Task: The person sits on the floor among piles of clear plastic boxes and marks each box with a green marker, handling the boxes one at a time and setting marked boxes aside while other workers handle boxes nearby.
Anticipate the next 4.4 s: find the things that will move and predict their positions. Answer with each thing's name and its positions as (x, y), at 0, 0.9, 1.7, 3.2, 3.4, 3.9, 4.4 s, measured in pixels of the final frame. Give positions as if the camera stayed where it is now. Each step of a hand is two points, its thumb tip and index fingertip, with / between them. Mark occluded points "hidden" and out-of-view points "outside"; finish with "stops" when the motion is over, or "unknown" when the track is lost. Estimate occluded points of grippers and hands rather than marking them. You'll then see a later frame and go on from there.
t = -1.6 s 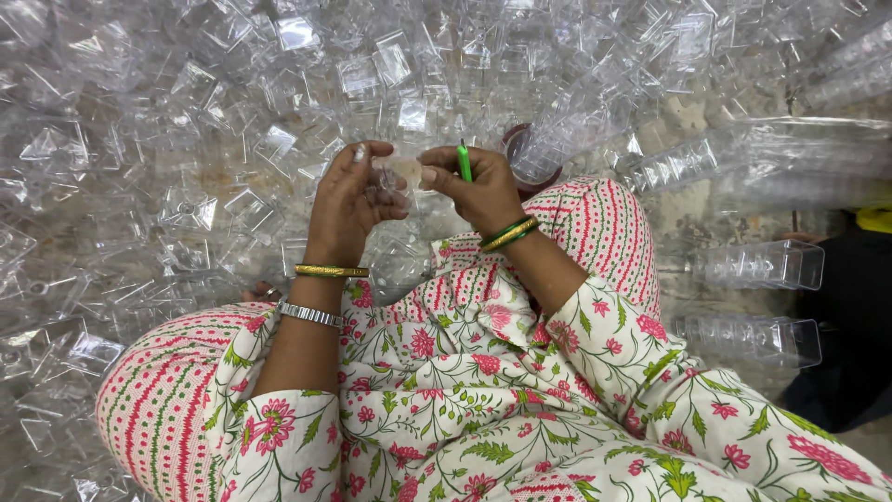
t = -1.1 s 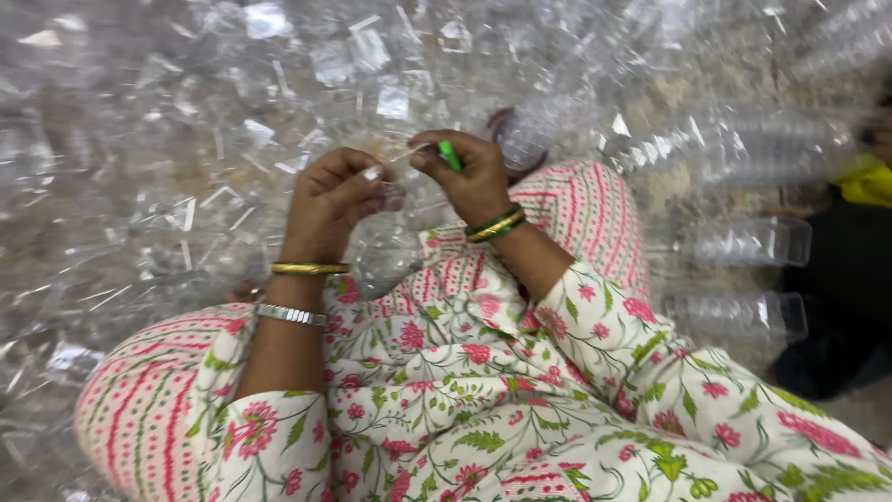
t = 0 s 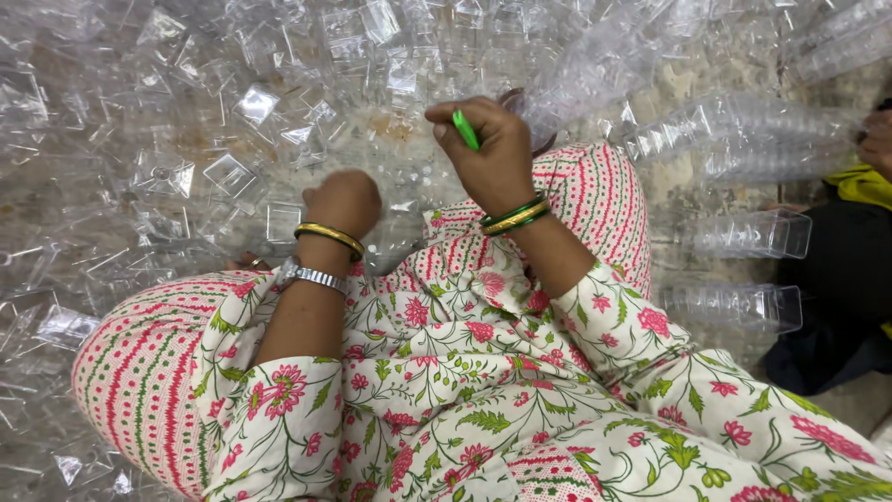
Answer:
green marker-like tool: (464, 130) (463, 141) (451, 143) hidden hidden hidden (421, 172)
clear plastic box: hidden (406, 141) (404, 163) (372, 183) (362, 173) (357, 166) (356, 153)
left hand: (371, 194)/(369, 193) (387, 144)/(384, 124) (381, 133)/(394, 149) (311, 111)/(357, 159) (290, 101)/(339, 157) (269, 108)/(318, 155) (302, 111)/(304, 139)
right hand: (440, 127)/(436, 114) (435, 127)/(434, 112) (420, 141)/(415, 138) (413, 165)/(418, 161) (410, 168)/(415, 166) (400, 170)/(403, 177) (392, 174)/(390, 146)

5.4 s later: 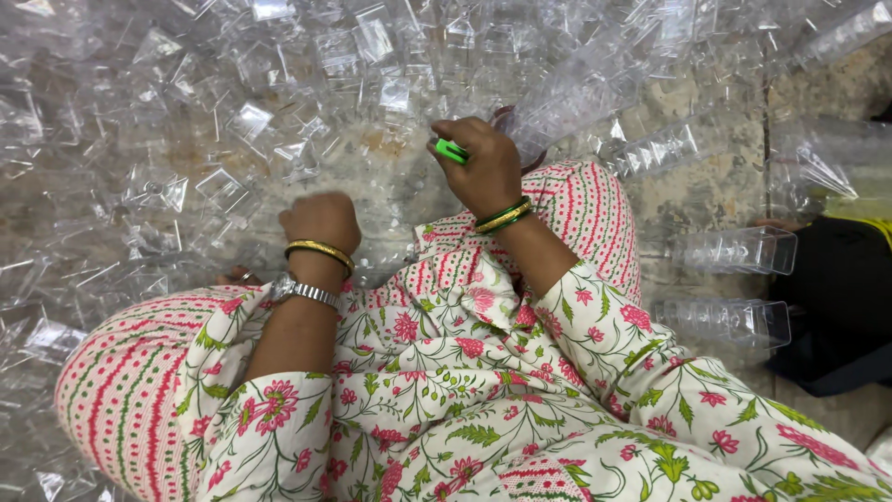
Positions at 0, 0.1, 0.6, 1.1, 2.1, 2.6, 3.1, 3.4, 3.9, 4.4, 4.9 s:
green marker-like tool: (450, 151) (451, 151) (457, 153) (459, 154) (449, 161) (460, 160) (451, 167) (445, 172) (491, 129) (485, 134) (452, 173)
clear plastic box: hidden (359, 204) (375, 167) (391, 164) (396, 183) (401, 198) (389, 192) (354, 177) (458, 136) hidden hidden
clear plastic box: hidden (374, 253) (374, 253) (374, 253) (374, 253) (374, 253) (374, 253) (374, 253) (374, 253) (391, 257) (377, 165)
left hand: (340, 215)/(337, 211) (363, 197)/(342, 196) (342, 127)/(346, 166) (359, 137)/(360, 161) (340, 126)/(380, 172) (368, 139)/(389, 196) (351, 134)/(374, 172) (295, 124)/(332, 162) (385, 211)/(351, 212) (382, 282)/(369, 257) (386, 189)/(365, 183)
right hand: (435, 145)/(436, 125) (432, 149)/(433, 131) (426, 148)/(407, 147) (424, 149)/(414, 155) (416, 161)/(421, 170) (435, 144)/(426, 175) (424, 161)/(423, 173) (410, 184)/(416, 175) (467, 121)/(473, 114) (460, 117)/(467, 104) (420, 160)/(418, 142)

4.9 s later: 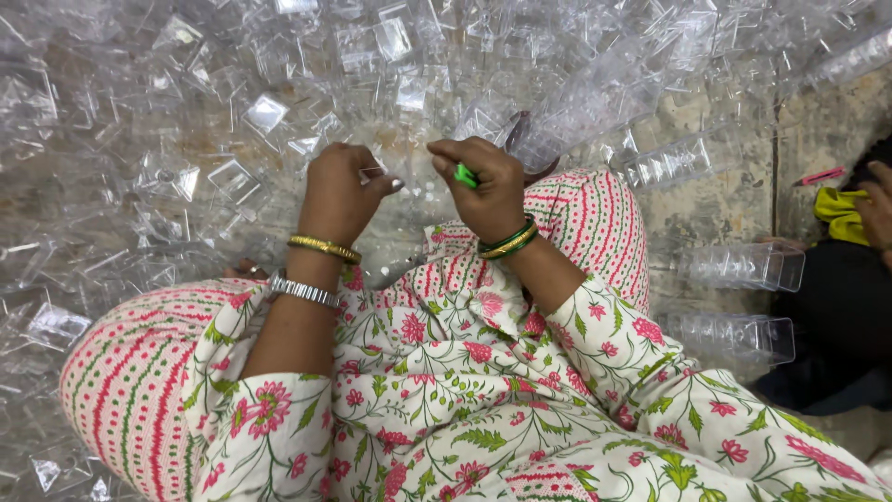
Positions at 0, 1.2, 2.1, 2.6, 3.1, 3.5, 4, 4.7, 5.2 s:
green marker-like tool: (466, 176) (465, 184) (430, 153) (416, 173) (416, 175) (420, 203) (455, 161) (475, 150) (464, 180)
clear plastic box: (394, 165) (391, 150) (392, 174) (369, 165) (371, 153) (369, 153) (414, 151) (443, 171) (454, 182)
left hand: (396, 188)/(376, 181) (337, 116)/(352, 116) (353, 141)/(370, 153) (317, 123)/(340, 137) (321, 123)/(336, 158) (317, 128)/(329, 152) (384, 134)/(377, 161) (408, 156)/(404, 156) (418, 176)/(406, 181)
right hand: (434, 161)/(433, 143) (426, 184)/(426, 166) (435, 153)/(436, 156) (422, 166)/(419, 172) (422, 162)/(416, 193) (422, 171)/(405, 207) (427, 167)/(424, 137) (443, 155)/(439, 145) (436, 167)/(431, 170)

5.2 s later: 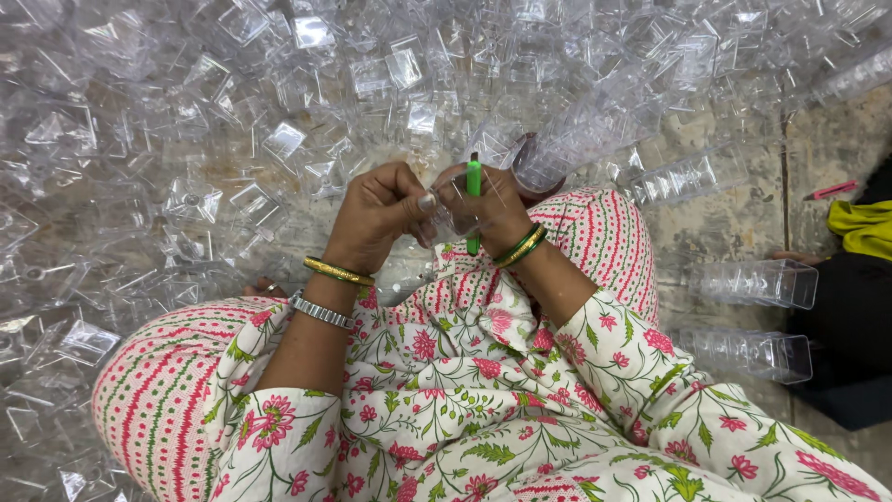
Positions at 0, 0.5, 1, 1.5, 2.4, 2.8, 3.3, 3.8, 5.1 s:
green marker-like tool: (474, 199) (471, 200) (478, 190) (477, 187) (479, 179) (476, 184) (479, 177) (465, 191) (476, 178)
clear plastic box: (463, 205) (459, 200) (462, 191) (432, 183) (435, 174) (427, 180) (427, 185) (414, 189) (414, 181)
left hand: (429, 198)/(418, 202) (431, 190)/(424, 197) (434, 183)/(425, 199) (402, 163)/(408, 163) (400, 169)/(393, 170) (400, 168)/(392, 186) (404, 178)/(402, 162) (383, 188)/(390, 183) (376, 171)/(384, 181)
right hand: (446, 188)/(442, 191) (447, 193)/(441, 192) (455, 179)/(451, 175) (450, 174)/(447, 166) (453, 174)/(446, 161) (450, 179)/(443, 162) (450, 174)/(446, 164) (438, 189)/(431, 176) (453, 164)/(438, 155)

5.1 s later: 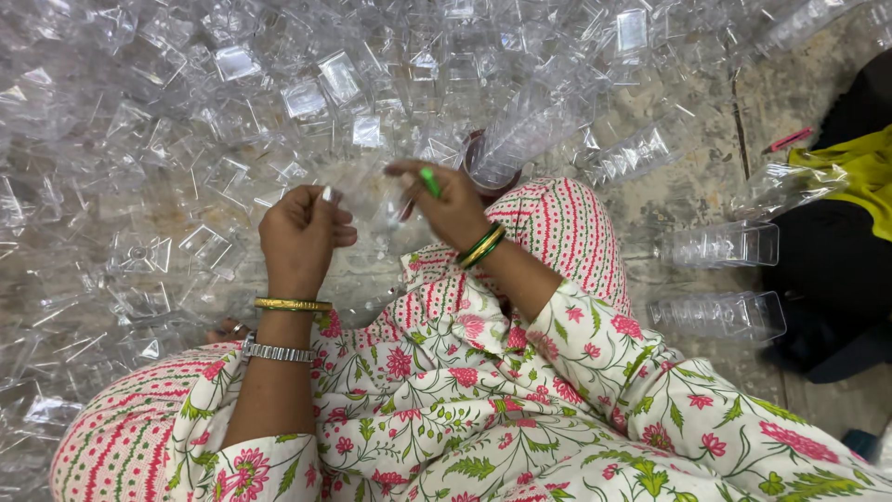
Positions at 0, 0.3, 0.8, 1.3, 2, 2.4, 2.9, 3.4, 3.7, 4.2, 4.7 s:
green marker-like tool: (431, 183) (497, 131) (481, 136) (456, 148) (389, 208) (422, 199) (708, 205) (656, 220) (660, 236) (436, 258) (615, 110)
clear plastic box: (369, 195) (465, 145) hidden hidden hidden hidden hidden hidden hidden hidden hidden
short stack of nested clear boxes: (440, 146) (440, 146) (440, 146) (436, 159) (359, 195) (395, 184) (692, 176) (654, 197) (657, 204) stops
clear plastic box: hidden hidden hidden hidden hidden hidden (335, 252) (356, 237) (358, 228) (394, 253) (572, 74)
left hand: (328, 191)/(339, 199) (287, 188)/(262, 185) (331, 227)/(287, 220) (352, 233)/(317, 233) (349, 255)/(323, 236) (332, 256)/(311, 247) (346, 246)/(321, 242) (353, 212)/(340, 232) (359, 203)/(344, 201) (380, 270)/(381, 210) (291, 217)/(218, 208)
right hand: (405, 172)/(390, 165) (488, 126)/(481, 110) (471, 130)/(470, 117) (423, 165)/(456, 100) (353, 244)/(376, 165) (360, 221)/(389, 141) (648, 190)/(703, 169) (614, 189)/(668, 184) (623, 225)/(659, 213) (425, 259)/(409, 220) (601, 86)/(602, 65)

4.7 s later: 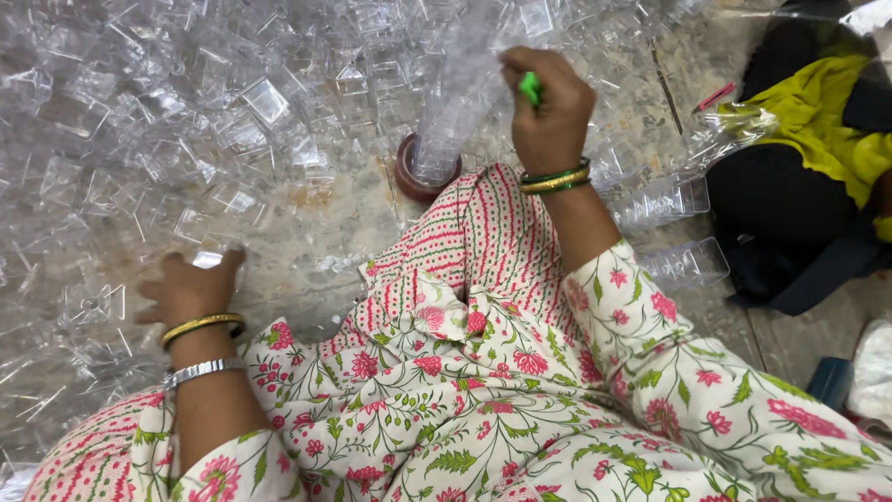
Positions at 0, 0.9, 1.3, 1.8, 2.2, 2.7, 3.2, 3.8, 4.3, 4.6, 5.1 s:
green marker-like tool: (530, 89) (552, 126) (540, 130) (443, 139) (398, 177) (386, 184) (385, 204) (389, 195) (375, 206) (374, 203) (376, 220)
clear plastic box: hidden (336, 258) (342, 262) (339, 253) (319, 233) (334, 215) (328, 233) (322, 227) (317, 234) (321, 218) (327, 228)
left hand: (250, 246)/(177, 249) (341, 272)/(309, 240) (359, 279)/(362, 231) (340, 268)/(318, 242) (297, 209)/(296, 196) (292, 204)/(320, 218) (284, 196)/(308, 228) (275, 196)/(314, 235) (247, 190)/(313, 221) (285, 194)/(305, 200) (282, 191)/(300, 188)
right hand: (513, 70)/(507, 50) (536, 107)/(529, 92) (528, 116)/(518, 97) (398, 129)/(391, 116) (362, 175)/(360, 173) (352, 183)/(342, 193) (352, 194)/(339, 214) (356, 175)/(341, 195) (341, 221)/(325, 188) (340, 215)/(326, 192) (342, 228)/(353, 239)

